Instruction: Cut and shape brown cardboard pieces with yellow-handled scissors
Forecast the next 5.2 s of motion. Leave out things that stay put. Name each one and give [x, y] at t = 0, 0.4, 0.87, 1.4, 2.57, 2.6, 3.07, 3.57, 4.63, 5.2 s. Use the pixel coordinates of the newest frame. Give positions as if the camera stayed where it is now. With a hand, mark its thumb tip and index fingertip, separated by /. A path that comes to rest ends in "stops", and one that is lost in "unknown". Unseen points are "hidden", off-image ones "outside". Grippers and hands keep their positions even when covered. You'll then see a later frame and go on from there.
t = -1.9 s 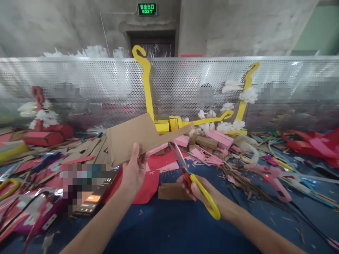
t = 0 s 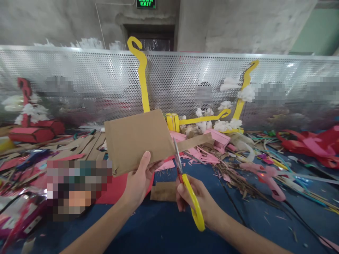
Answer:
large brown cardboard sheet: [138, 142] [141, 141] [141, 141] [149, 145] [148, 148] [148, 148] [150, 150] [146, 147] [153, 151] [152, 151]
left hand: [151, 152]/[150, 147] [151, 152]/[150, 146] [151, 151]/[151, 145] [157, 157]/[154, 147] [159, 160]/[157, 151] [159, 160]/[157, 152] [159, 161]/[155, 153] [154, 157]/[148, 148] [161, 162]/[155, 152] [158, 161]/[152, 151]
right hand: [178, 184]/[180, 190] [173, 189]/[179, 195] [173, 188]/[179, 197] [181, 188]/[176, 186] [176, 190]/[177, 188] [176, 190]/[178, 188] [175, 188]/[178, 193] [178, 195]/[171, 194] [185, 189]/[172, 188] [182, 190]/[173, 193]

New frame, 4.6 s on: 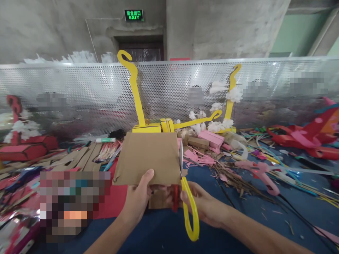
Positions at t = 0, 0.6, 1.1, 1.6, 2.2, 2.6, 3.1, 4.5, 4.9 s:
large brown cardboard sheet: [148, 159] [148, 158] [147, 158] [153, 161] [151, 161] [150, 160] [154, 162] [157, 164] [154, 163]
yellow-handled scissors: [182, 181] [180, 180] [182, 178] [184, 177] [182, 177] [181, 178] [186, 177] [189, 174] [187, 172]
left hand: [156, 169]/[150, 159] [154, 168]/[148, 158] [154, 169]/[151, 162] [157, 171]/[157, 168] unknown
right hand: [181, 194]/[169, 194] [178, 195]/[170, 199] [182, 193]/[168, 192] [183, 189]/[173, 188] [179, 190]/[167, 197] [179, 191]/[168, 200] [183, 187]/[170, 190] [184, 179]/[175, 182] [184, 179]/[172, 186]

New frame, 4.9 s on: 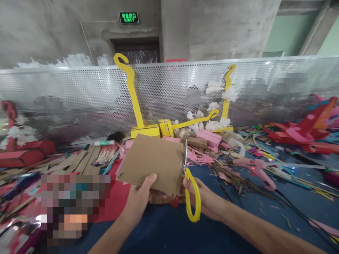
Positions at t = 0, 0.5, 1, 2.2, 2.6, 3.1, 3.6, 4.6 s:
large brown cardboard sheet: [154, 164] [151, 161] [153, 163] [150, 161] [153, 162] [155, 164] [155, 164] [157, 171]
yellow-handled scissors: [186, 171] [183, 174] [184, 173] [187, 167] [188, 170] [188, 167] [188, 167] [193, 183]
left hand: [156, 173]/[156, 167] [157, 172]/[155, 170] [159, 174]/[158, 169] [153, 169]/[149, 160] [157, 170]/[148, 159] [158, 173]/[151, 164] [155, 172]/[148, 163] [154, 167]/[161, 165]
right hand: [183, 179]/[172, 186] [182, 179]/[172, 188] [183, 177]/[177, 188] [187, 174]/[174, 176] [186, 177]/[173, 179] [187, 174]/[177, 176] [185, 175]/[177, 181] [182, 182]/[183, 177]

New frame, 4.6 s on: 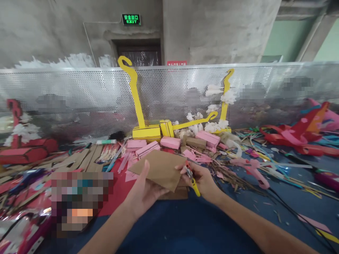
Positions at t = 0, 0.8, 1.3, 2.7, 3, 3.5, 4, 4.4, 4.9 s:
large brown cardboard sheet: [159, 169] [135, 148] [131, 148] [139, 150] [138, 154] [143, 157] [143, 160] [135, 157] [133, 157]
yellow-handled scissors: [192, 179] [180, 179] [172, 185] [178, 185] [179, 185] [182, 180] [182, 181] [181, 183] [179, 184]
left hand: [156, 164]/[162, 163] [148, 159]/[144, 157] [146, 157]/[143, 156] [150, 160]/[144, 151] [151, 162]/[146, 155] [156, 165]/[150, 158] [156, 166]/[148, 158] [150, 162]/[143, 155] [150, 162]/[145, 156]
right hand: [182, 178]/[183, 174] [180, 189]/[172, 191] [171, 200]/[167, 199] [178, 204]/[169, 198] [173, 200]/[173, 199] [180, 194]/[175, 190] [176, 186]/[179, 195] [179, 191]/[173, 193] [178, 193]/[175, 197]

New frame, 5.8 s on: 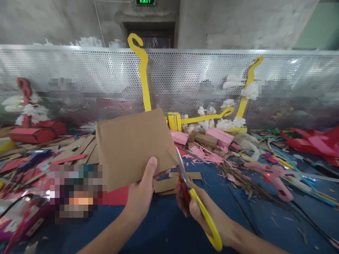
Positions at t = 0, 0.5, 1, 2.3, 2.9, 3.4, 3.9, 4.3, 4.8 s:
large brown cardboard sheet: [136, 149] [136, 148] [135, 148] [136, 148] [136, 148] [137, 149] [136, 150] [141, 151] [139, 142]
yellow-handled scissors: [189, 188] [189, 186] [188, 186] [190, 185] [189, 186] [190, 187] [188, 186] [191, 179] [174, 172]
left hand: [156, 157]/[153, 152] [157, 157]/[154, 152] [156, 156]/[153, 150] [154, 155]/[150, 148] [155, 156]/[149, 147] [157, 157]/[155, 151] [159, 158]/[156, 153] [159, 156]/[157, 155] [150, 150]/[149, 148]
right hand: [190, 202]/[179, 199] [190, 198]/[179, 198] [189, 198]/[179, 198] [185, 194]/[182, 194] [188, 195]/[180, 197] [187, 195]/[182, 199] [182, 192]/[182, 202] [185, 183]/[183, 189] [168, 182]/[167, 186]

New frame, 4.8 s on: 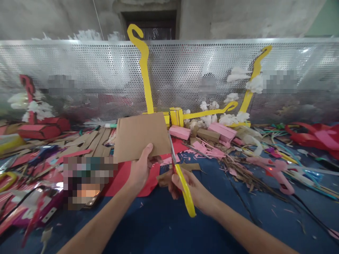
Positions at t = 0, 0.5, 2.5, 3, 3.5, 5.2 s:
large brown cardboard sheet: [142, 138] [133, 138] hidden [133, 141] [128, 139] [130, 140]
yellow-handled scissors: [176, 166] [165, 163] [168, 170] [169, 170] stops
right hand: [171, 175]/[169, 180] [157, 175]/[157, 188] [165, 174]/[159, 190] [162, 173]/[159, 189] [161, 180]/[161, 197] [162, 176]/[164, 193]

